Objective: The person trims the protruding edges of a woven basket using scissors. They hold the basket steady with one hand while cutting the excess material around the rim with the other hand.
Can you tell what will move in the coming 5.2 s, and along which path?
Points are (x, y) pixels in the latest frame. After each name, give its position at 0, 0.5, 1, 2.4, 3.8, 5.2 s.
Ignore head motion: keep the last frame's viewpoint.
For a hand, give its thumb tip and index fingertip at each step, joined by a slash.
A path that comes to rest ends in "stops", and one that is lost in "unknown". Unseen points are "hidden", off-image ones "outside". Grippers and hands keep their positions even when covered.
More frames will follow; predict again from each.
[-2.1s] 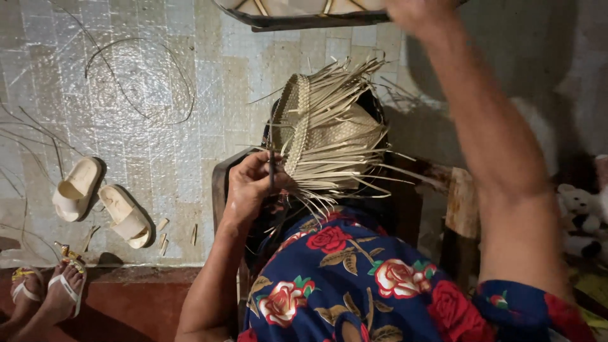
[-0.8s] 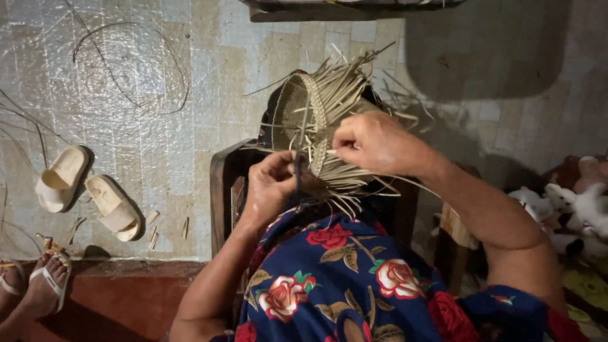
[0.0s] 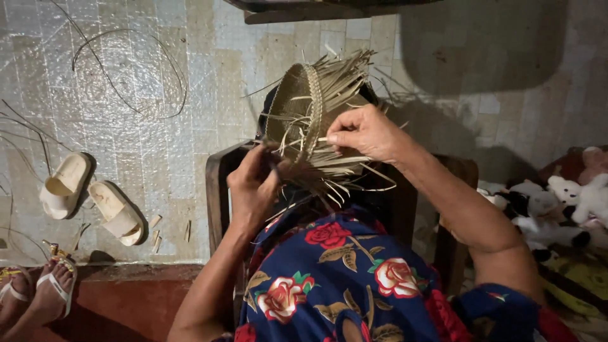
woven straw basket: (312, 123) (310, 123) (311, 122) (314, 118) (315, 144) (309, 140)
black-handled scissors: (270, 160) (305, 192) (306, 187) (277, 168) (292, 161) (299, 201)
left hand: (293, 165)/(278, 146) (308, 226)/(320, 213) (308, 216)/(315, 214) (290, 194)/(293, 179) (314, 183)/(306, 162) (302, 229)/(310, 225)
right hand: (329, 140)/(329, 140) (327, 139)/(327, 139) (329, 138)/(330, 137) (329, 136)/(330, 137) (332, 152)/(330, 153) (331, 154)/(330, 160)

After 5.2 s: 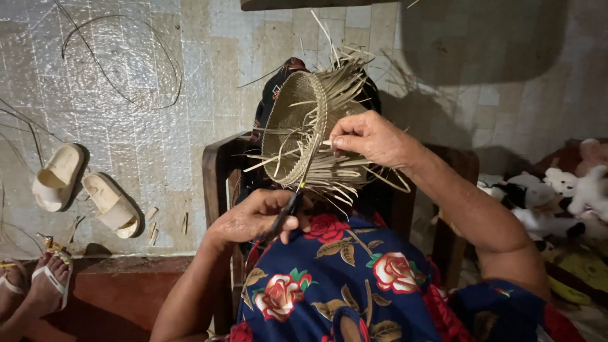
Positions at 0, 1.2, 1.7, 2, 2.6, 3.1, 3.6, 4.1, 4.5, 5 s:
woven straw basket: (308, 129) (314, 122) (316, 122) (318, 125) (315, 120) (313, 123) (320, 134) (316, 126) (313, 128) (317, 124)
black-handled scissors: (298, 191) (310, 171) (285, 172) (293, 148) (264, 136) (291, 134) (316, 153) (275, 156) (311, 192) (314, 180)
left hand: (301, 220)/(309, 216) (300, 194)/(318, 191) (290, 201)/(300, 188) (300, 168)/(291, 147) (282, 162)/(274, 144) (310, 164)/(303, 147) (333, 174)/(322, 158) (301, 182)/(296, 169) (314, 222)/(318, 221) (315, 205)/(317, 205)
right hand: (330, 144)/(330, 150) (336, 135)/(336, 141) (337, 135)/(336, 138) (336, 134)/(334, 137) (338, 19)/(346, 25) (328, 140)/(333, 142) (338, 158)/(347, 158) (329, 142)/(330, 143) (333, 139)/(333, 140) (335, 139)/(337, 140)

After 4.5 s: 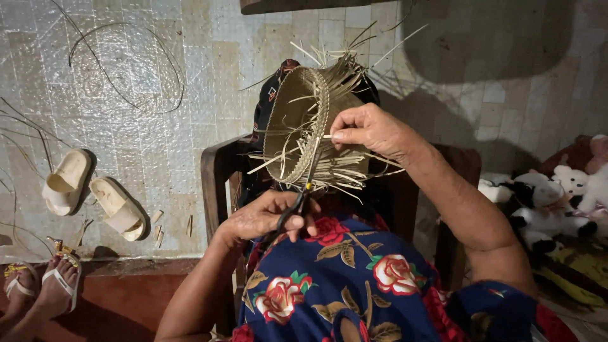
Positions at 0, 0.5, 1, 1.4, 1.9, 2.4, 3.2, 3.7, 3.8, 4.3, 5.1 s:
woven straw basket: (309, 127) (311, 123) (311, 119) (311, 119) (315, 119) (323, 122) (315, 123) (318, 121) (315, 119) stops
black-handled scissors: (306, 192) (310, 179) (309, 169) (311, 167) (287, 142) (289, 139) (304, 135) (285, 140) (269, 146) (305, 185) (310, 175)
left hand: (308, 221)/(313, 221) (311, 204)/(313, 205) (304, 193)/(318, 186) (305, 191)/(316, 189) (295, 166)/(289, 141) (299, 160)/(292, 141) (314, 158)/(307, 141) (300, 156)/(292, 136) (294, 167)/(287, 151) (307, 214)/(309, 213) (312, 201)/(317, 202)
right hand: (328, 138)/(329, 139) (331, 138)/(333, 139) (330, 134)/(331, 135) (332, 131)/(334, 133) (329, 128)/(329, 126) outside (341, 136)/(350, 139) (334, 135)/(337, 137) (332, 132)/(332, 133) stops

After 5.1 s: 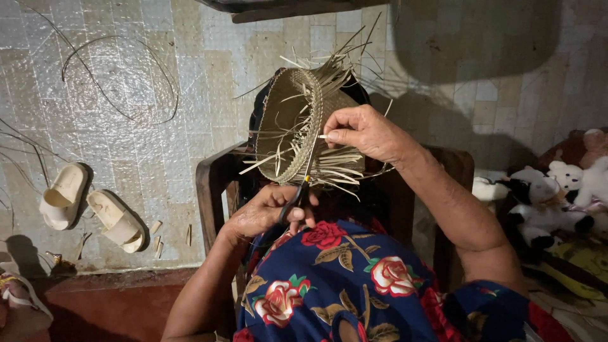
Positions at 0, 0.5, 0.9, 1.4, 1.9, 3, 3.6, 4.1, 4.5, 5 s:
woven straw basket: (305, 125) (305, 122) (306, 123) (309, 125) (312, 124) (308, 150) (312, 152) (311, 152) (306, 146) (310, 144)
black-handled scissors: (304, 186) (305, 174) (304, 175) (281, 151) (276, 141) (300, 161) (307, 160) (294, 155) (299, 205) (308, 200)
left hand: (307, 212)/(312, 212) (300, 199)/(313, 192) (298, 198)/(311, 194) (287, 175)/(278, 153) (288, 166)/(280, 149) (309, 182)/(302, 168) (317, 181)/(308, 165) (307, 171)/(298, 157) (305, 236)/(316, 229) (309, 227)/(319, 224)

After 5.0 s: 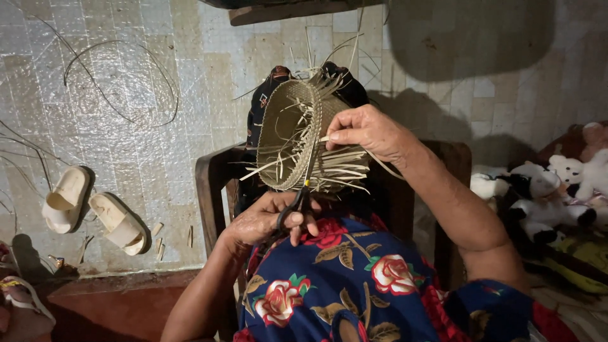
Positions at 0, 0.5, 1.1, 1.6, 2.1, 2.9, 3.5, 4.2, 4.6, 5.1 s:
black-handled scissors: (305, 190) (306, 181) (300, 178) (290, 163) (285, 147) (295, 148) (278, 149) (304, 187) (302, 178) (296, 177)
left hand: (305, 216)/(316, 214) (302, 204)/(311, 204) (295, 204)/(305, 202) (292, 181)/(287, 160) (296, 170)/(288, 152) (304, 170)/(296, 153) (294, 165)/(286, 149) (307, 219)/(319, 214) (304, 206)/(316, 198) (296, 208)/(309, 197)
right hand: (326, 139)/(326, 139) (329, 142)/(328, 141) (328, 144)/(327, 142) (326, 140)/(324, 139) (302, 4)/(315, 2) (333, 146)/(335, 147) (327, 146)/(324, 148) (320, 133)/(319, 133) (321, 138)/(320, 138) (330, 134)/(332, 132)

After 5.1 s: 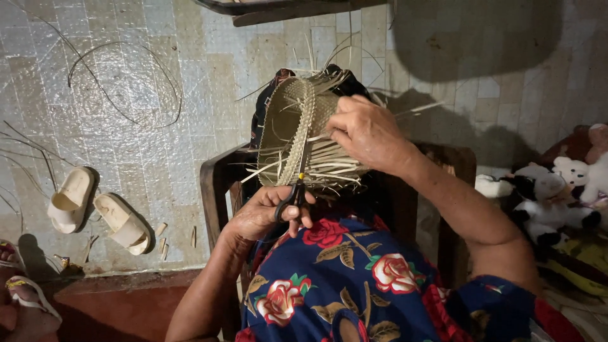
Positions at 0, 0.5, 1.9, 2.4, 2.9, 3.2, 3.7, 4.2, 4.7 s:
black-handled scissors: (299, 182) (253, 222) (311, 129) (302, 133) (303, 202) (305, 197) (309, 191) (312, 184) (306, 181)
left hand: (299, 213)/(312, 202) (270, 235)/(274, 217) (325, 149)/(317, 133) (319, 146)/(311, 128) (303, 231)/(303, 233) (300, 226)/(308, 227) (298, 213)/(315, 213) (297, 206)/(317, 207) (300, 206)/(313, 205)
right hand: (333, 138)/(335, 136) (332, 143)/(336, 140) (331, 152)/(342, 155) (332, 150)/(332, 152) (326, 143)/(326, 145) (330, 144)/(330, 148) (335, 148)/(335, 150) stops

